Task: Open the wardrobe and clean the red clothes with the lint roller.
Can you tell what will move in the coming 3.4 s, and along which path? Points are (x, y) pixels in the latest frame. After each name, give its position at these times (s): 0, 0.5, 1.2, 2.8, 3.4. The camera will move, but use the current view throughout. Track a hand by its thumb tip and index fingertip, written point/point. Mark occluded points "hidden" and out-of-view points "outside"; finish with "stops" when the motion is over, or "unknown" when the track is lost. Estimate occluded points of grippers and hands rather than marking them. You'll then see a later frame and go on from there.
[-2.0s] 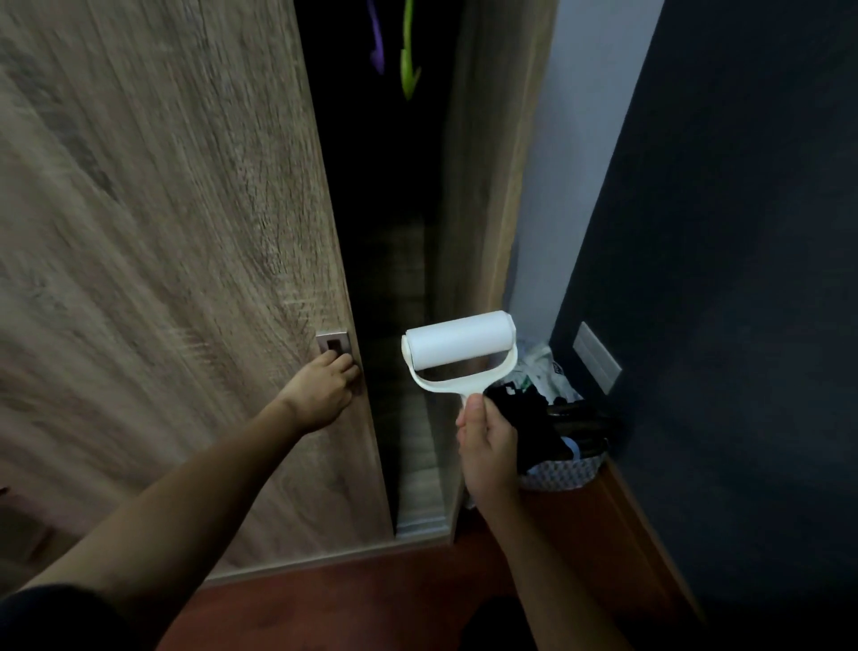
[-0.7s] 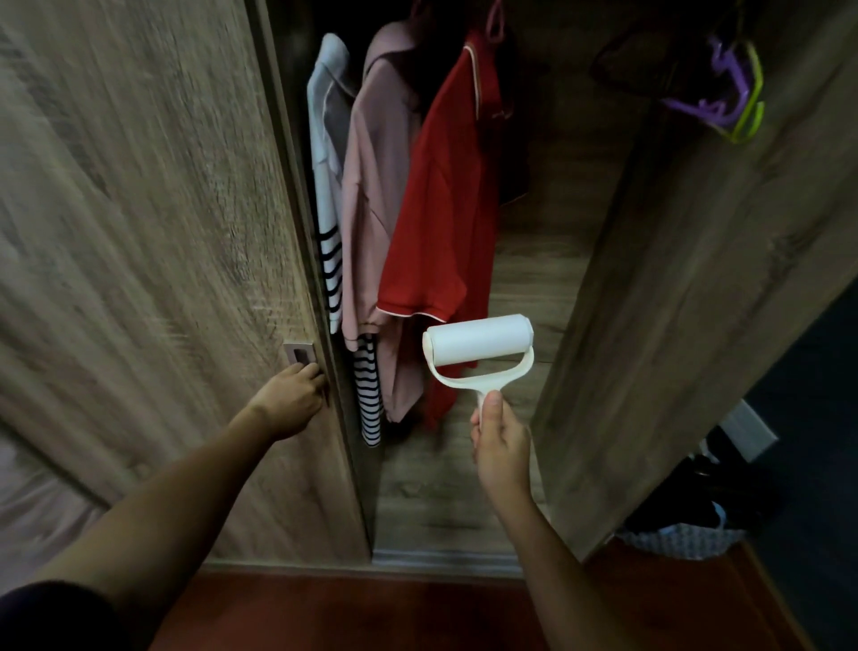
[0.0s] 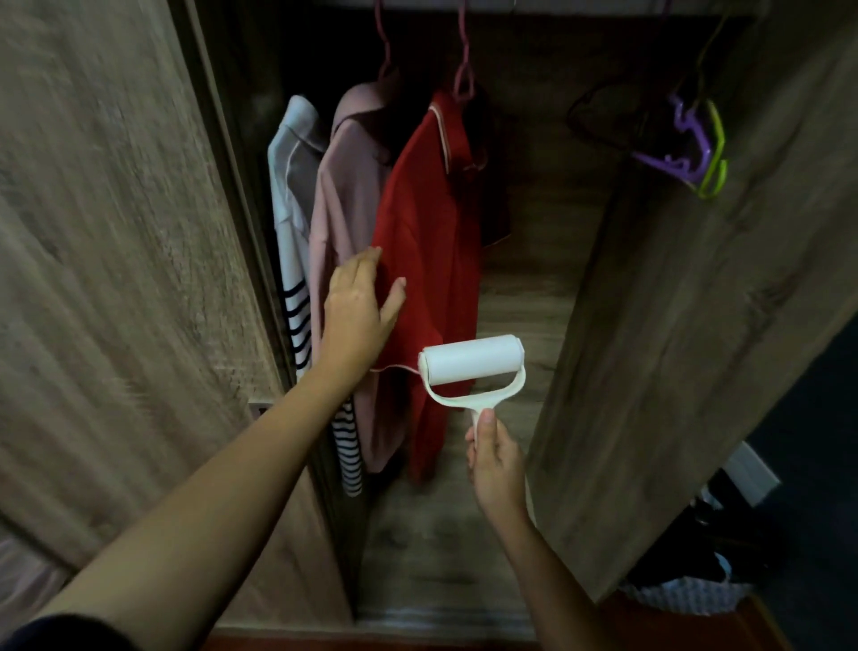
white lint roller: (472, 373) (495, 304) (385, 236) (398, 330) (400, 358)
red polo shirt with white trim: (429, 268) (407, 284) (378, 303) hidden (357, 283)
left hand: (395, 282)/(375, 257) (351, 212)/(349, 223) (278, 164)/(266, 168) unknown
right hand: (485, 410)/(468, 446) (501, 339)/(493, 338) (407, 260)/(396, 279) (410, 340)/(404, 353) (415, 353)/(401, 374)

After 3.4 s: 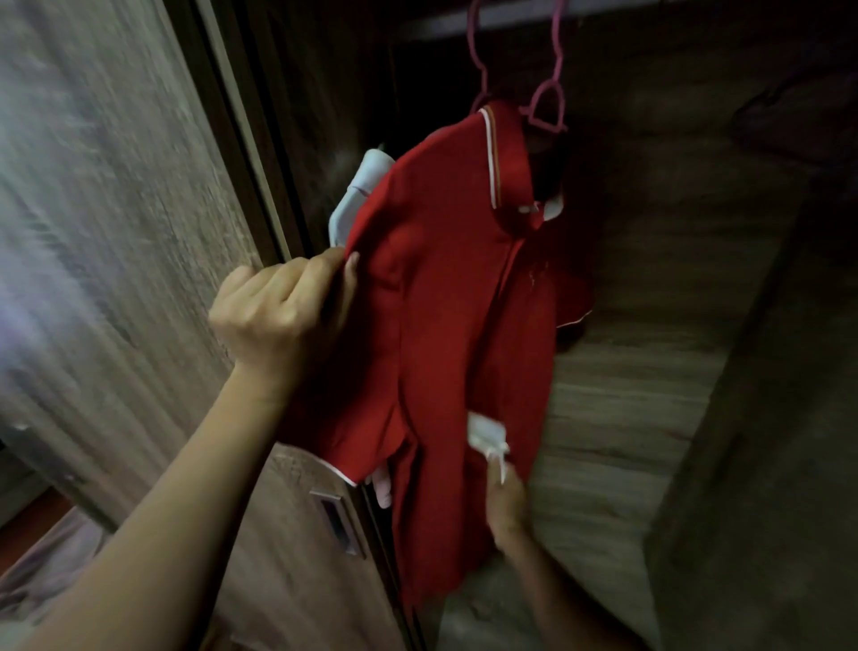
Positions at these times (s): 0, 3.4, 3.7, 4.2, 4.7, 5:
white lint roller: (488, 438) (455, 339) (462, 264) (593, 501) outside hidden
red polo shirt with white trim: (442, 342) hidden (452, 341) (521, 345) stops
right hand: (506, 441)/(490, 452) (481, 368)/(471, 378) (502, 306)/(489, 323) (624, 537)/(608, 546) outside unknown

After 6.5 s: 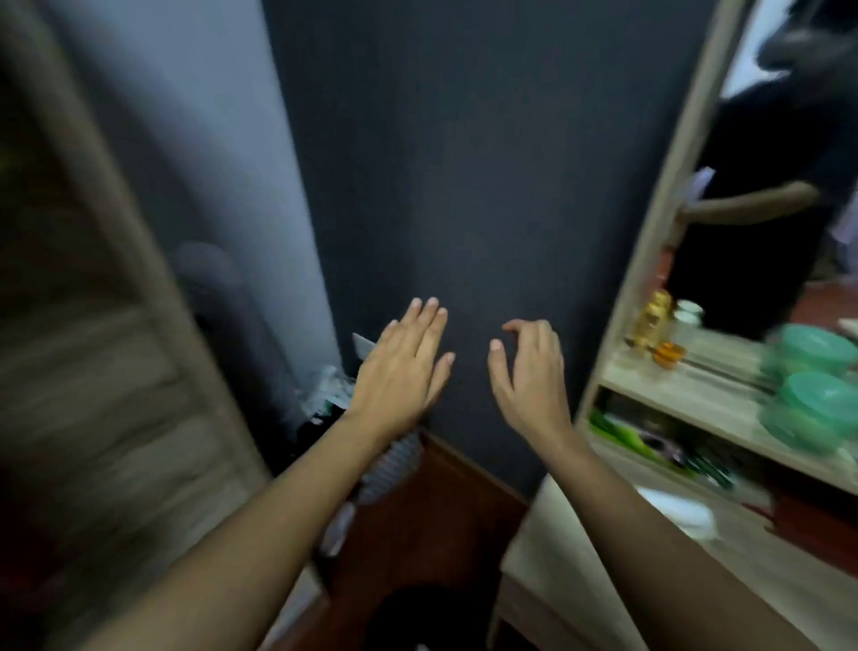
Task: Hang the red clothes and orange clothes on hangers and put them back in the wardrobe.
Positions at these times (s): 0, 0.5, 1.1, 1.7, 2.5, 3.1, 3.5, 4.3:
plain red polo shirt: hidden hidden hidden hidden hidden outside outside (16, 325)
left hand: (430, 352)/(420, 313) outside unknown
right hand: (482, 337)/(489, 328) outside unknown

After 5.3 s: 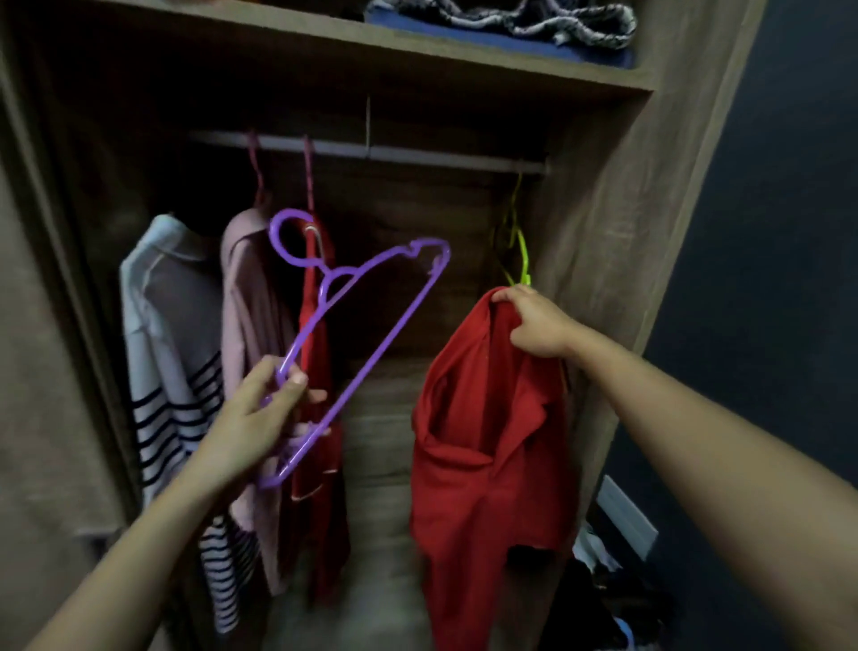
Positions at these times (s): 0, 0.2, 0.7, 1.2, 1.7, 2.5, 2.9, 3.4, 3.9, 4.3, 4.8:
red polo shirt with white trim: (318, 389) (318, 389) (318, 389) (318, 389) (318, 389) (318, 389) (318, 389) (318, 389) (318, 389) (305, 378) (330, 337)
plain red polo shirt: (489, 450) (463, 443) (418, 464) (467, 504) (480, 492) (388, 522) (361, 526) (317, 506) (342, 473) (402, 412) (398, 330)
purple plastic hanger: (351, 329) (322, 329) (356, 369) (391, 335) (423, 323) (431, 393) (407, 371) (347, 354) (405, 300) (437, 262) (408, 179)
left hand: (304, 371)/(298, 386) (241, 406)/(237, 408) (274, 409)/(272, 421) (239, 446)/(253, 430) (398, 470)/(385, 426) (272, 430)/(282, 368) (266, 389)/(242, 382) (237, 379)/(230, 377) (330, 334)/(334, 314) (335, 279)/(314, 237) (339, 285)/(337, 233)
right hand: (519, 333)/(494, 301) (495, 316)/(476, 284) (403, 336)/(371, 296) (434, 297)/(443, 283) (479, 279)/(478, 265) (468, 360)/(475, 346) (448, 346)/(454, 343) (425, 334)/(435, 306) (363, 307)/(374, 318) (407, 309)/(416, 285) (394, 204)/(389, 182)

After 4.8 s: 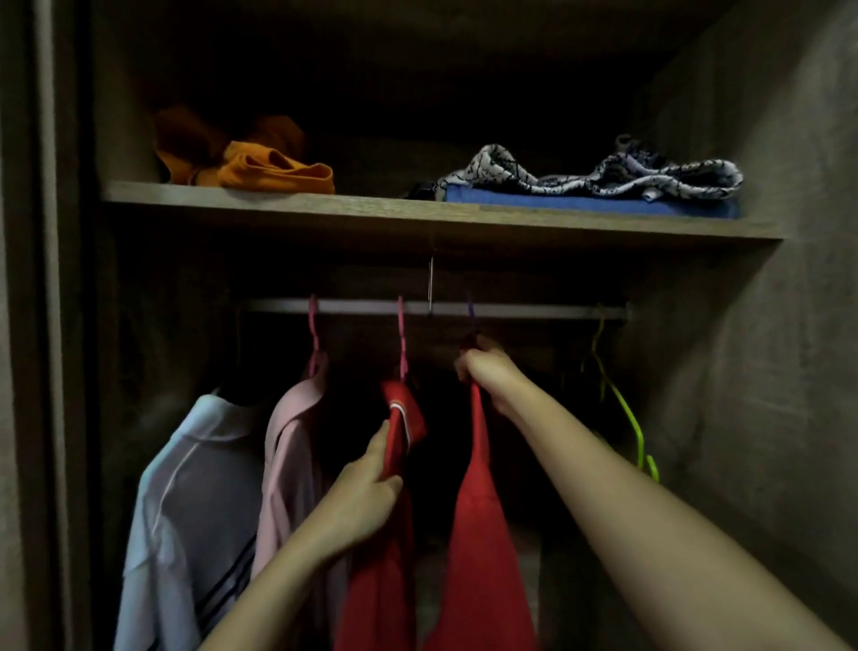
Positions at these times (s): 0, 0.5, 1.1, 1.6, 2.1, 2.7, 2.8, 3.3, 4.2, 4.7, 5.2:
red polo shirt with white trim: (385, 550) (296, 559) stops
plain red polo shirt: (480, 550) (433, 507) stops
orange T-shirt: (248, 161) (248, 161) (260, 158) outside outside hidden hidden outside outside outside outside
lime green plastic hanger: (627, 416) (627, 416) (627, 416) (627, 416) (627, 416) (627, 416) (627, 416) (627, 416) (625, 366) (521, 522) (461, 644)
left hand: (398, 475)/(395, 406) (394, 387)/(363, 323) (273, 161)/(260, 191) (260, 40)/outside (446, 179)/(424, 141) outside outside (665, 582)/(656, 595) (645, 374)/(624, 372) (357, 558)/(392, 528) outside/(247, 622)
right hand: (460, 367)/(452, 342) (456, 316)/(469, 297) (292, 170)/(293, 178) outside outside/(521, 57) (830, 604)/outside outside outside/(834, 638) outside/(751, 493) (785, 531)/(681, 475) (689, 536)/(582, 460)

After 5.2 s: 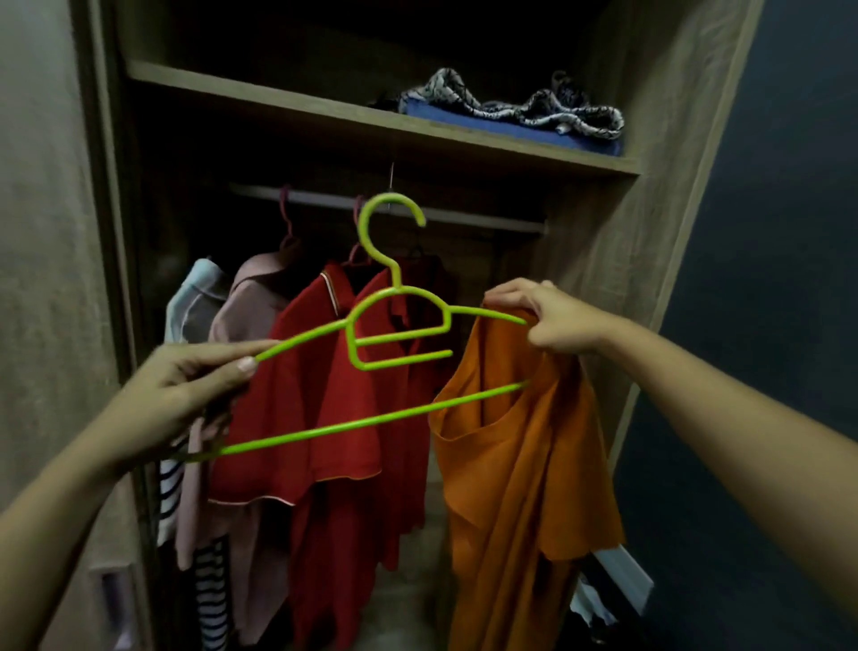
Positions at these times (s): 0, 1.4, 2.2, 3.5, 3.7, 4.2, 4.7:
plain red polo shirt: (369, 409) (369, 409) (369, 409) (369, 409) (369, 409) (383, 376) (407, 344)
orange T-shirt: (523, 477) (502, 484) (406, 524) (398, 494) (407, 477) (472, 395) (453, 359)
lime green plastic hanger: (395, 349) (470, 308) (435, 366) (434, 346) (454, 315) (471, 257) (469, 248)
left hand: (257, 364)/(285, 344) (402, 452)/(409, 436) (347, 382)/(344, 351) (390, 366)/(388, 356) (425, 356)/(425, 317) (403, 294)/(385, 263) (412, 291)/(412, 262)
right hand: (528, 341)/(481, 309) (573, 281)/(570, 289) (526, 352)/(519, 345) (443, 355)/(440, 346) (442, 339)/(456, 311) (453, 264)/(474, 249) (456, 264)/(462, 244)

